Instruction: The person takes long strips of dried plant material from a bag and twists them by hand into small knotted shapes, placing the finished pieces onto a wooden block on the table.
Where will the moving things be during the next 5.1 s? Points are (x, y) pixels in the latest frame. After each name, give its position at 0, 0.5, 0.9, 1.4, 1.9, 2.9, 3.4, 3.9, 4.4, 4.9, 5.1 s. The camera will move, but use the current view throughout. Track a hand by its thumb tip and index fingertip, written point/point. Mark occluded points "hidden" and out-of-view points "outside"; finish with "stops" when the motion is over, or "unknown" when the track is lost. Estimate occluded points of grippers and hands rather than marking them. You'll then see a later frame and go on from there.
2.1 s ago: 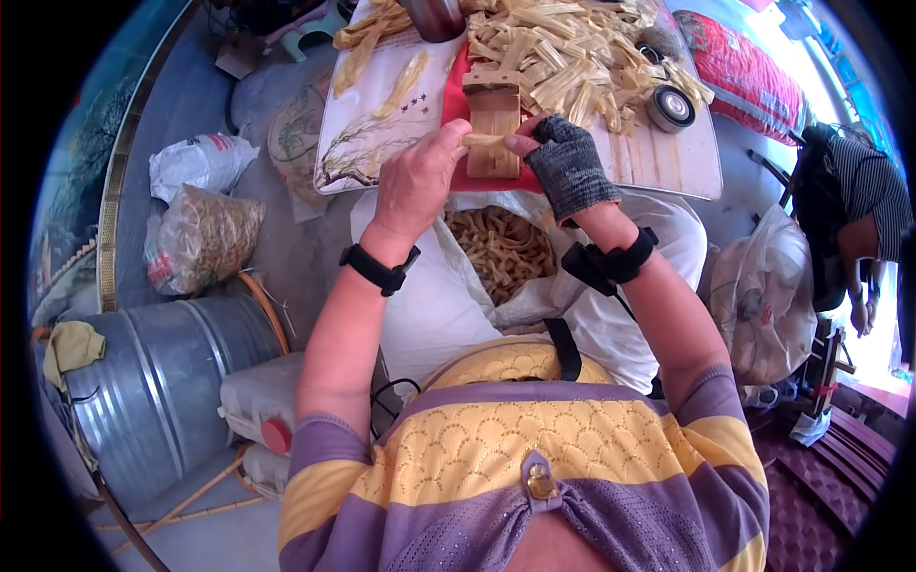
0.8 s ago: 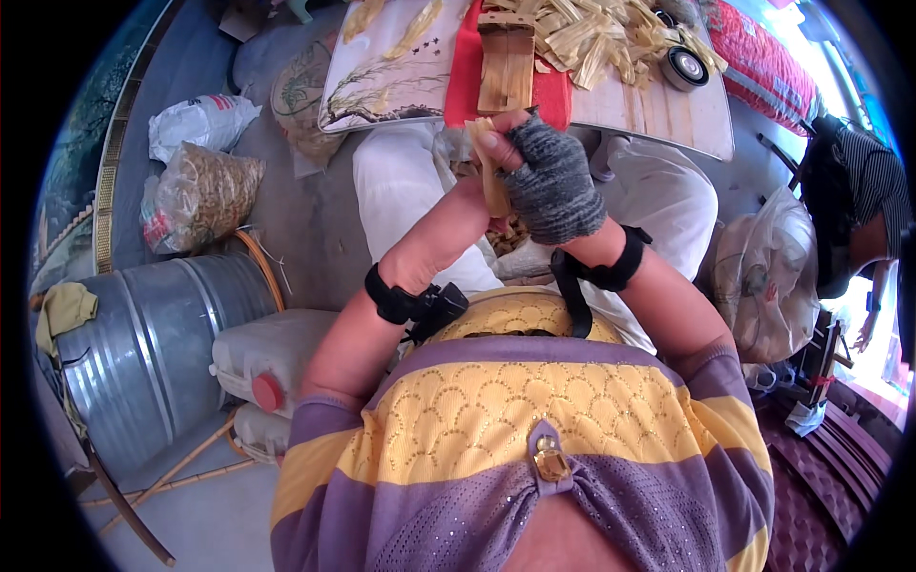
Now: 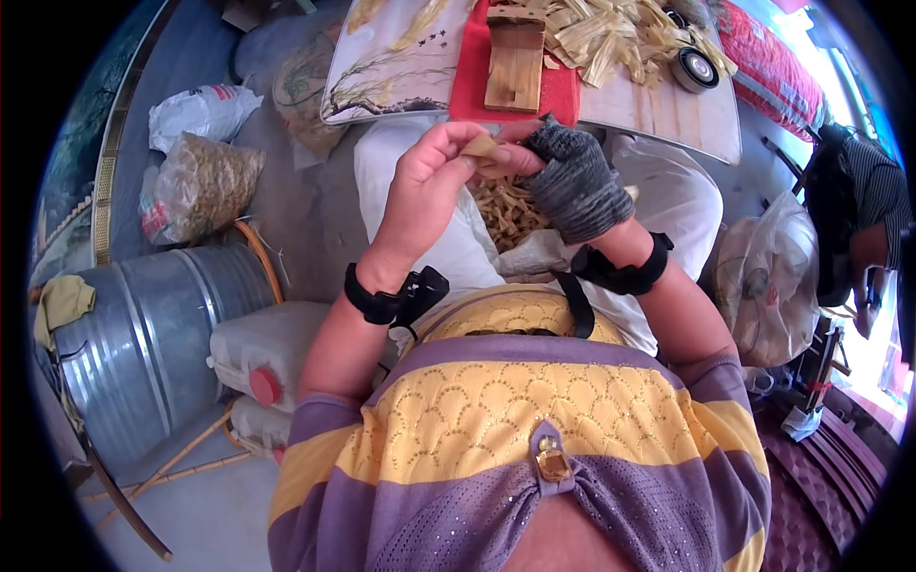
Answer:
pale yellow dried strip: (482, 147) (495, 143) (495, 161) (461, 164) (504, 80) (469, 177) (489, 144) (491, 150) (510, 144) (512, 163) (486, 188)
left hand: (474, 144)/(485, 135) (473, 136)/(473, 136) (496, 167)/(497, 122) (448, 141)/(449, 132) (483, 82)/(486, 78) (480, 145)/(506, 155) (473, 151)/(484, 124) (477, 151)/(496, 144) (479, 141)/(479, 136) (492, 174)/(504, 147) (470, 183)/(477, 178)
right hand: (497, 150)/(498, 149) (519, 127)/(515, 145) (511, 157)/(517, 158) (476, 195)/(483, 182) (533, 86)/(542, 93) (478, 198)/(476, 178) (501, 125)/(499, 145) (506, 150)/(504, 151) (554, 121)/(537, 129) (501, 166)/(506, 171) (490, 203)/(501, 201)

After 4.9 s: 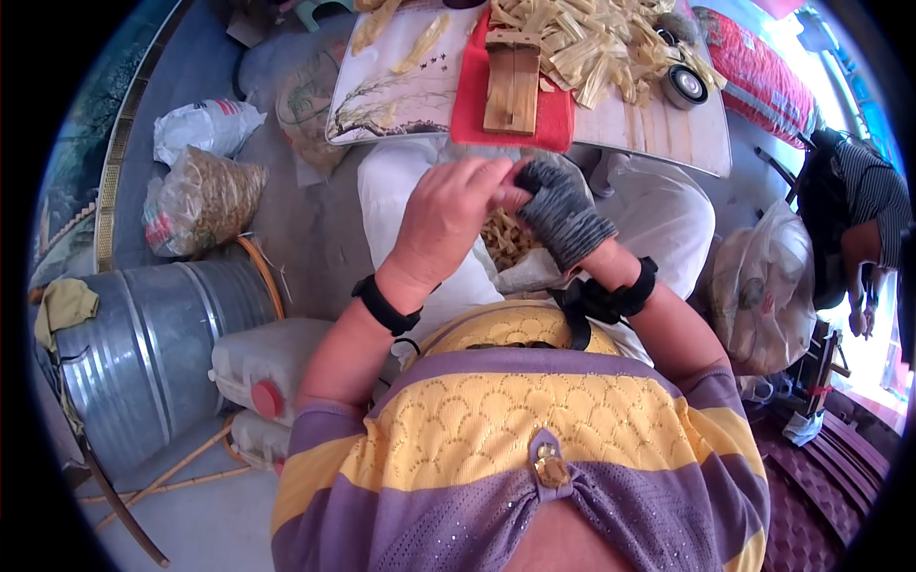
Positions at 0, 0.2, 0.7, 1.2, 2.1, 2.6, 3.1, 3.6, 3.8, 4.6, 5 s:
pale yellow dried strip: (510, 183) (485, 207) (484, 103) (452, 135) (477, 164) (484, 177) (501, 164) (492, 177) (491, 174) (484, 160) (502, 99)
left hand: (491, 194)/(502, 168) (469, 203)/(476, 198) (445, 131)/(461, 117) (467, 147)/(483, 152) (477, 165)/(488, 138) (473, 164)/(482, 146) (509, 176)/(500, 204) (466, 173)/(470, 136) (486, 199)/(492, 182) (468, 148)/(466, 142) (487, 99)/(488, 94)
right hand: (499, 186)/(504, 190) (489, 222)/(499, 220) (502, 144)/(503, 159) (506, 181)/(510, 179) (482, 184)/(490, 168) (500, 179)/(502, 190) (508, 159)/(515, 170) (497, 183)/(501, 177) (489, 202)/(489, 196) (495, 193)/(497, 199) (525, 105)/(527, 109)

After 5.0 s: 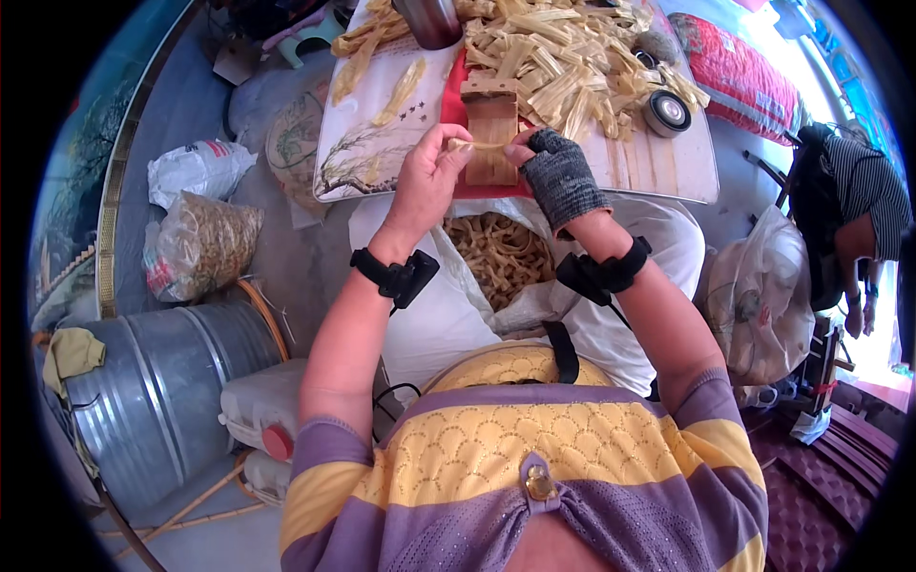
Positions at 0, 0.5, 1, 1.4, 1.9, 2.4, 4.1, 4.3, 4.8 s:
pale yellow dried strip: (485, 146) (460, 146) (474, 182) (476, 221) (467, 225) (445, 248) hidden hidden hidden
long pale yellow dried strip: hidden hidden hidden hidden hidden hidden (669, 278) (690, 302) (490, 305)
left hand: (470, 148)/(471, 142) (455, 151)/(448, 153) (484, 185)/(509, 187) (465, 186)/(490, 205) (486, 231)/(493, 221) (485, 250)/(500, 254) (532, 220)/(546, 229) (542, 221)/(549, 227) (446, 230)/(459, 220)
right hand: (508, 151)/(511, 153) (515, 142)/(516, 141) (495, 204)/(488, 230) (474, 260)/(490, 253) (499, 243)/(503, 231) (485, 240)/(494, 258) (839, 451)/(820, 428) (831, 485)/(817, 455) (595, 291)/(599, 240)

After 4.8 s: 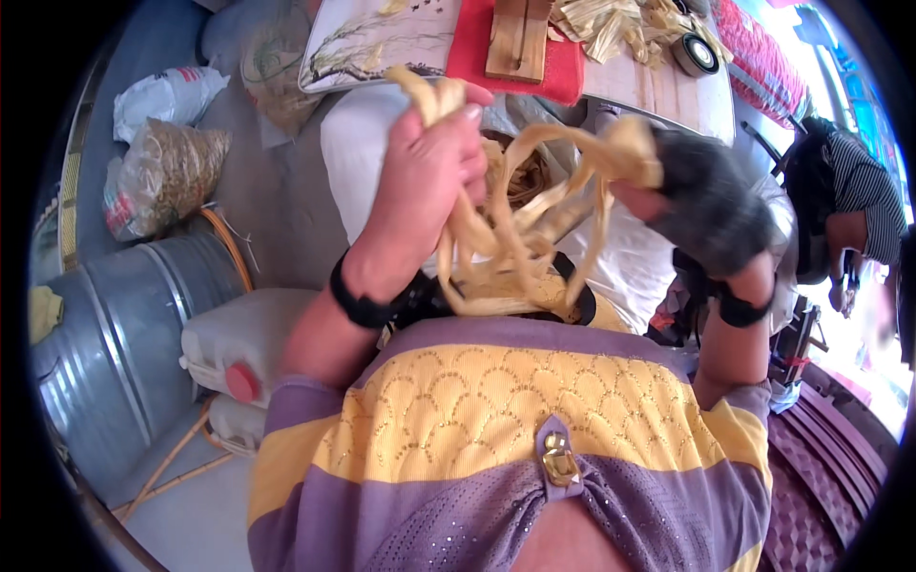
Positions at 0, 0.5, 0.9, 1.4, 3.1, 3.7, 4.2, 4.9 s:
long pale yellow dried strip: (515, 200) (475, 133) (494, 163) (495, 162) (510, 126) (500, 121) (532, 109) (489, 124)
left hand: (471, 109)/(484, 103) (494, 150)/(487, 123) (528, 210)/(532, 187) (496, 120)/(517, 131) (498, 108)/(505, 89) (493, 101)/(503, 90) (495, 105)/(494, 96) (478, 114)/(478, 102)
right hand: (640, 196)/(640, 148) (544, 152)/(543, 139) (500, 168)/(497, 162) (521, 175)/(515, 156) (518, 101)/(505, 109) (520, 131)/(508, 140) (599, 67)/(574, 94) (499, 125)/(502, 118)

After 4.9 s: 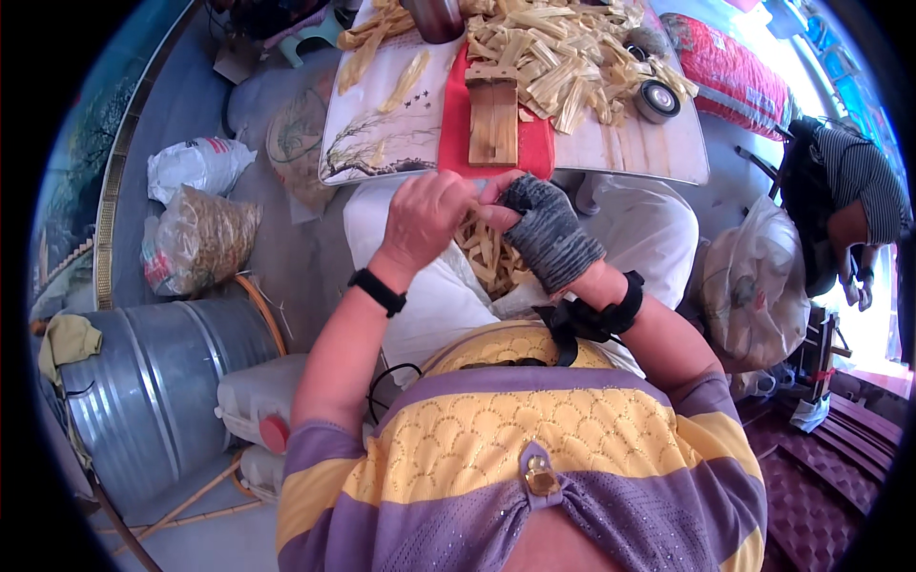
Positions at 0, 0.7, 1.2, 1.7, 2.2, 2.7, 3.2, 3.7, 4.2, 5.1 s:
long pale yellow dried strip: (475, 209) (492, 116) (469, 159) (486, 190) (478, 194) (479, 205) (506, 184) (493, 219) (485, 157) (482, 173)
left hand: (468, 199)/(465, 189) (471, 117)/(472, 115) (447, 164)/(447, 147) (495, 198)/(518, 180) (468, 185)/(481, 167) (473, 187)/(488, 181) (461, 172)/(466, 209) (481, 212)/(490, 193) (471, 153)/(474, 152) (483, 203)/(498, 216)
right hand: (480, 211)/(484, 203) (510, 116)/(523, 119) (524, 155)/(533, 150) (486, 190)/(486, 192) (485, 182)/(481, 204) (489, 209)/(490, 214) (531, 154)/(526, 174) (490, 200)/(501, 216) (502, 164)/(510, 166) (495, 188)/(497, 175)

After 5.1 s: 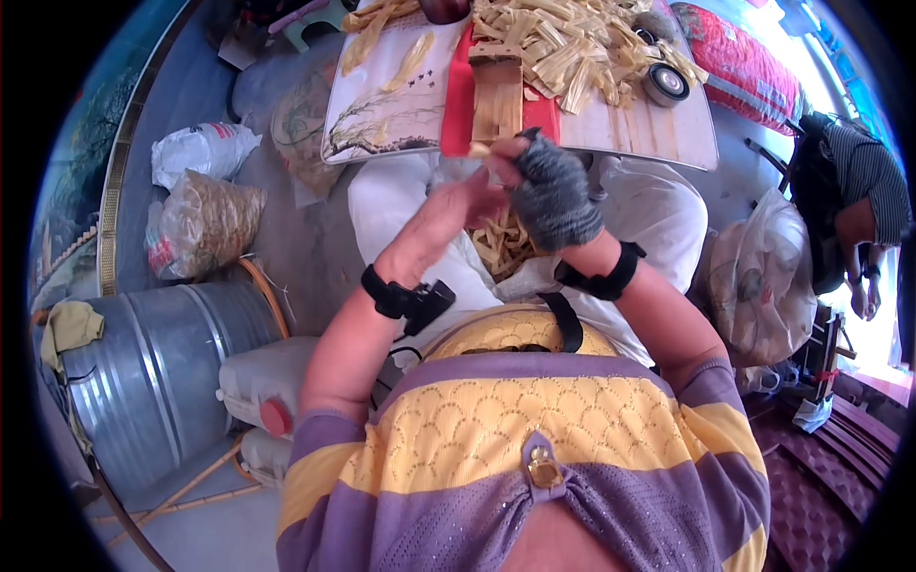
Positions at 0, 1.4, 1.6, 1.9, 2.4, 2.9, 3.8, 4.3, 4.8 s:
long pale yellow dried strip: (482, 152) (485, 171) (481, 178) (484, 154) (498, 156) (482, 204) (491, 96) (480, 154) (486, 188)
left hand: (485, 183)/(500, 197) (480, 169)/(491, 158) (477, 163)/(483, 158) (481, 158)/(487, 173) (464, 162)/(458, 177) (469, 203)/(475, 188) (472, 97)/(473, 97) (481, 183)/(500, 195) (504, 217)/(519, 212)
right hand: (496, 166)/(498, 154) (493, 184)/(499, 172) (494, 184)/(494, 181) (497, 164)/(495, 169) (529, 137)/(536, 161) (479, 210)/(487, 217) (511, 105)/(516, 105) (488, 171)/(493, 157) (475, 171)/(479, 171)

